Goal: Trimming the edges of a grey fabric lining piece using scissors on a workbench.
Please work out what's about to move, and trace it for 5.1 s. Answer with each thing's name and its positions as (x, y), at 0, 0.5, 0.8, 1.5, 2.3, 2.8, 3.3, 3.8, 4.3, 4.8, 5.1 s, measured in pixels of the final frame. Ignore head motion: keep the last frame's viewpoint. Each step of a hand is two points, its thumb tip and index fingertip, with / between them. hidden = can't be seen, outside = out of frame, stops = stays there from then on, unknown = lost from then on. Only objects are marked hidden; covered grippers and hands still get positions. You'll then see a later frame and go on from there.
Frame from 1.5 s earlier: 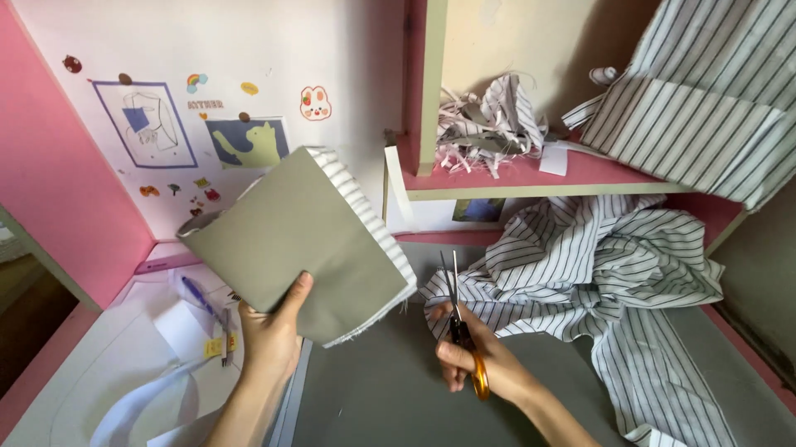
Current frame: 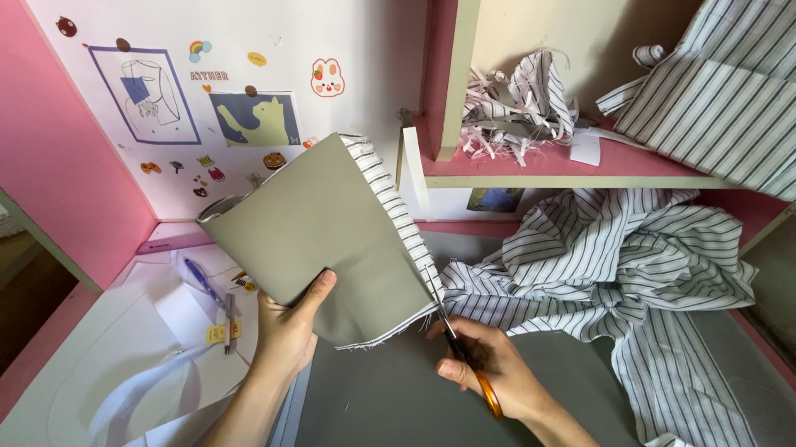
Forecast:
grey fabric piece with striped lining: (323, 242) (318, 240) (315, 238) (311, 237) (320, 243) (317, 241) (341, 253) (352, 259) (350, 258) (355, 257) (367, 267)
orange-handled scissors: (456, 345) (456, 346) (456, 345) (458, 347) (459, 350) (458, 346) (460, 346) (465, 347) (463, 345) (469, 351) (475, 357)
left hand: (329, 275)/(317, 250) (323, 273)/(311, 247) (321, 272)/(305, 242) (319, 271)/(302, 244) (329, 274)/(318, 254) (327, 274)/(317, 252) (343, 282)/(333, 261) (353, 289)/(342, 264) (352, 288)/(341, 268) (356, 288)/(345, 263) (367, 295)/(362, 275)
right hand: (435, 365)/(428, 342) (430, 363)/(430, 348) (429, 365)/(435, 351) (428, 372)/(439, 352) (433, 369)/(434, 352) (428, 369)/(438, 353) (441, 359)/(448, 365) (443, 357)/(433, 346) (443, 351)/(434, 344) (448, 356)/(436, 350) (449, 354)/(442, 347)

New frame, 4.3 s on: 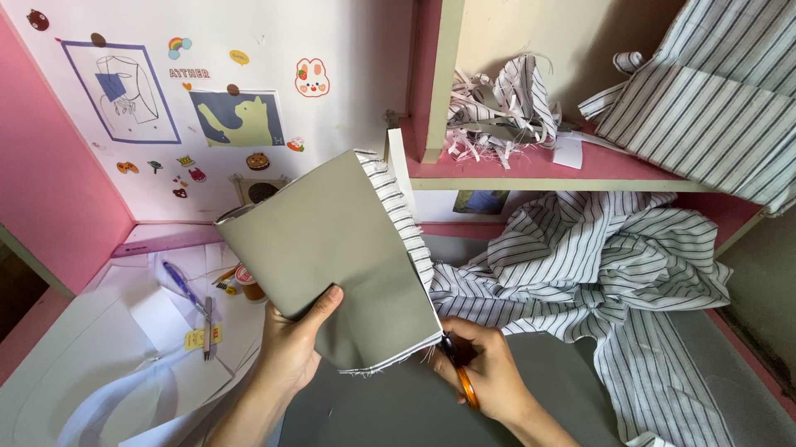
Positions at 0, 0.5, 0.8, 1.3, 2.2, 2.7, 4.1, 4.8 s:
grey fabric piece with striped lining: (335, 261) (340, 260) (352, 269) (357, 272) (375, 286) (372, 286) (387, 301) (387, 302)
orange-handled scissors: (449, 348) (455, 354) (460, 359) (460, 356) (466, 358) (464, 354) (467, 349) (466, 338)
left hand: (337, 291)/(326, 270) (340, 291)/(330, 265) (352, 298)/(347, 278) (357, 301)/(353, 286) (370, 311)/(365, 286) (368, 311)/(363, 294) (378, 322)/(377, 307) (379, 323)/(378, 313)
right hand: (428, 354)/(419, 346) (434, 359)/(422, 353) (435, 357)/(428, 350) (442, 355)/(427, 342) (440, 361)/(431, 347) (442, 354)/(429, 341) (430, 342)/(429, 327) (445, 330)/(433, 332)

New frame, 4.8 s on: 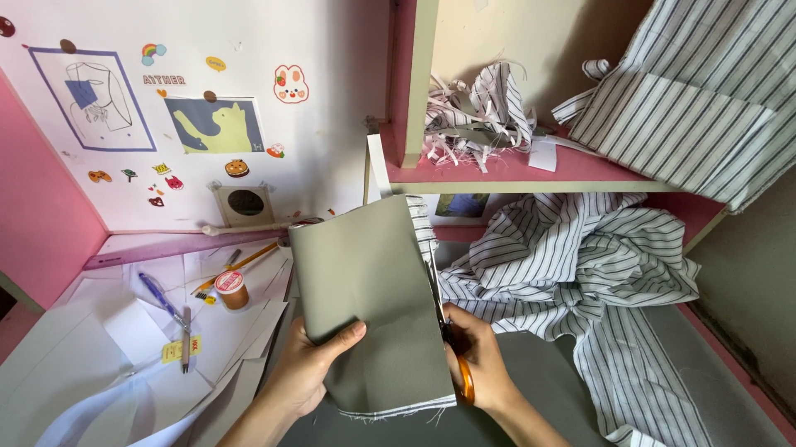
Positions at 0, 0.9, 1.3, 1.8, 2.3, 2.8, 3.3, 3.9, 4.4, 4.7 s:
grey fabric piece with striped lining: (372, 307) (365, 301) (365, 300) (369, 305) (377, 313) (374, 311) (383, 322) (384, 322) (389, 332) (394, 340)
left hand: (364, 328)/(363, 318) (361, 323)/(358, 305) (359, 321)/(348, 294) (362, 327)/(363, 313) (369, 334)/(367, 319) (367, 332)/(361, 316) (373, 341)/(375, 322) (374, 341)/(376, 324) (378, 347)/(379, 329) (381, 354)/(385, 338)
right hand: (429, 333)/(418, 335) (414, 353)/(413, 334) (422, 352)/(415, 337) (420, 336)/(422, 344) (416, 347)/(418, 331) (429, 342)/(422, 334) (420, 337)/(423, 329) (427, 338)/(426, 327) (429, 328)/(424, 327) (434, 321)/(430, 325)

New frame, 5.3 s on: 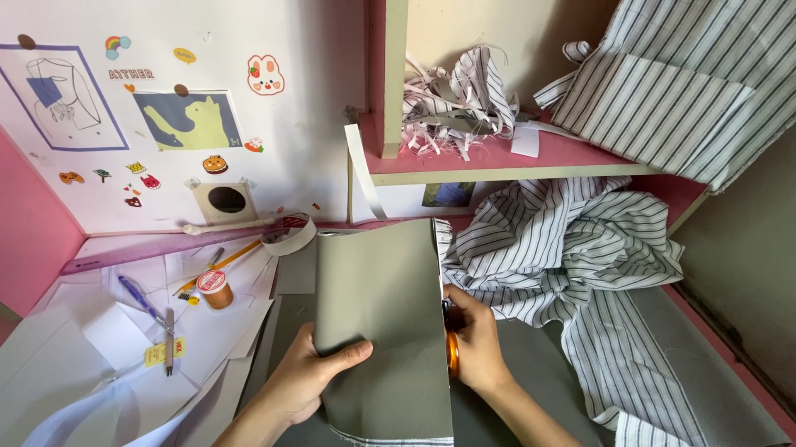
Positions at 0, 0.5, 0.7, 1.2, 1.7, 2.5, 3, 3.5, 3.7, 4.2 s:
grey fabric piece with striped lining: (383, 333) (382, 332) (382, 331) (382, 331) (388, 334) (389, 334) (393, 339) (374, 328) (367, 320) (371, 321)
orange-handled scissors: (450, 322) (450, 318) (451, 315) (452, 313) (458, 306) (457, 301) (482, 278) (463, 283) (469, 278) (479, 277)
left hand: (371, 348)/(371, 339) (372, 347)/(372, 339) (371, 349)/(373, 338) (372, 352)/(376, 330) (375, 358)/(376, 344) (376, 355)/(376, 340) (352, 339)/(360, 318) (283, 312)/(355, 312) (268, 312)/(344, 304) (286, 311)/(339, 303)
right hand: (420, 321)/(421, 310) (430, 323)/(423, 307) (428, 320)/(425, 308) (426, 308)/(423, 315) (434, 309)/(426, 304) (434, 313)/(431, 293) (462, 272)/(450, 263) (435, 310)/(431, 283) (440, 304)/(444, 275) (456, 296)/(448, 267)

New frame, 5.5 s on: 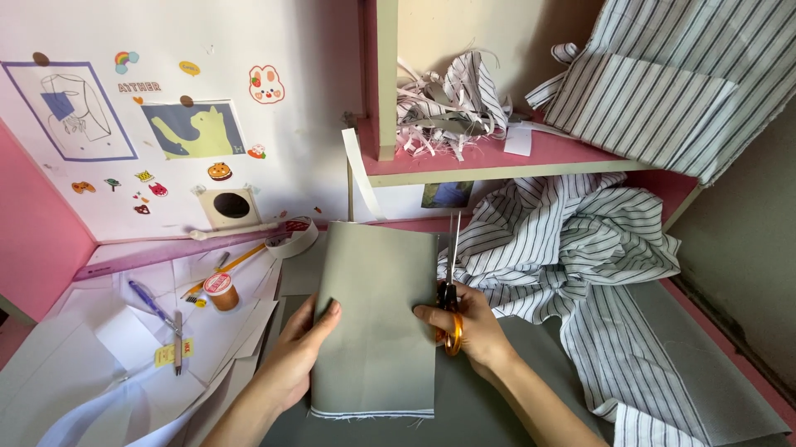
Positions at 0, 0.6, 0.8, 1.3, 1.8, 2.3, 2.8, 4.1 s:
grey fabric piece with striped lining: (377, 320) (379, 340) (354, 350) (339, 370) (335, 364) (341, 337) (372, 348) (324, 286)
orange-handled scissors: (449, 292) (470, 286) (452, 296) (422, 320) (431, 304) (465, 278) (446, 292) (445, 292)
left hand: (337, 306)/(342, 286) (303, 333)/(328, 307) (257, 306)/(287, 294) (286, 312)/(262, 251) (319, 309)/(295, 330) (279, 265)/(252, 300) (334, 347)/(332, 320) (301, 282)/(293, 254)
right hand: (416, 312)/(438, 316) (447, 316)/(431, 290) (427, 320)/(435, 298) (394, 344)/(401, 334) (404, 322)/(431, 300) (473, 280)/(434, 277) (420, 319)/(420, 291) (426, 302)/(411, 288)

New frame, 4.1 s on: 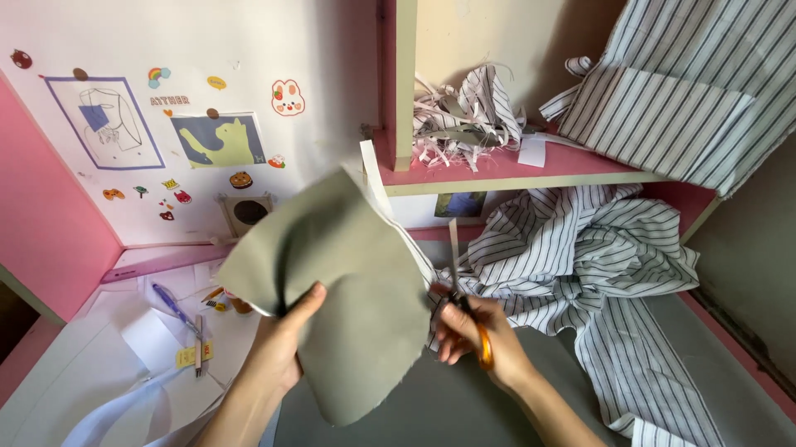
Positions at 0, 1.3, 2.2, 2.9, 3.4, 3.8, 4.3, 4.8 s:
grey fabric piece with striped lining: (342, 292) (339, 279) (333, 275) (344, 283) (339, 280) (334, 278) (346, 284) (347, 288)
orange-handled scissors: (460, 300) (441, 333) stops
left hand: (320, 288)/(312, 261) (320, 284)/(325, 267) (315, 284)/(316, 262) (328, 287)/(332, 271) (321, 286)/(328, 270) (320, 284)/(325, 267) (329, 288)/(337, 276) (332, 291)/(337, 277)
right hand: (442, 310)/(427, 296) (426, 345)/(421, 351) (416, 335)/(415, 347) (421, 337)/(416, 344) (425, 338)/(420, 346) (417, 335)/(421, 349) (429, 341)/(420, 349) (427, 335)/(420, 342)

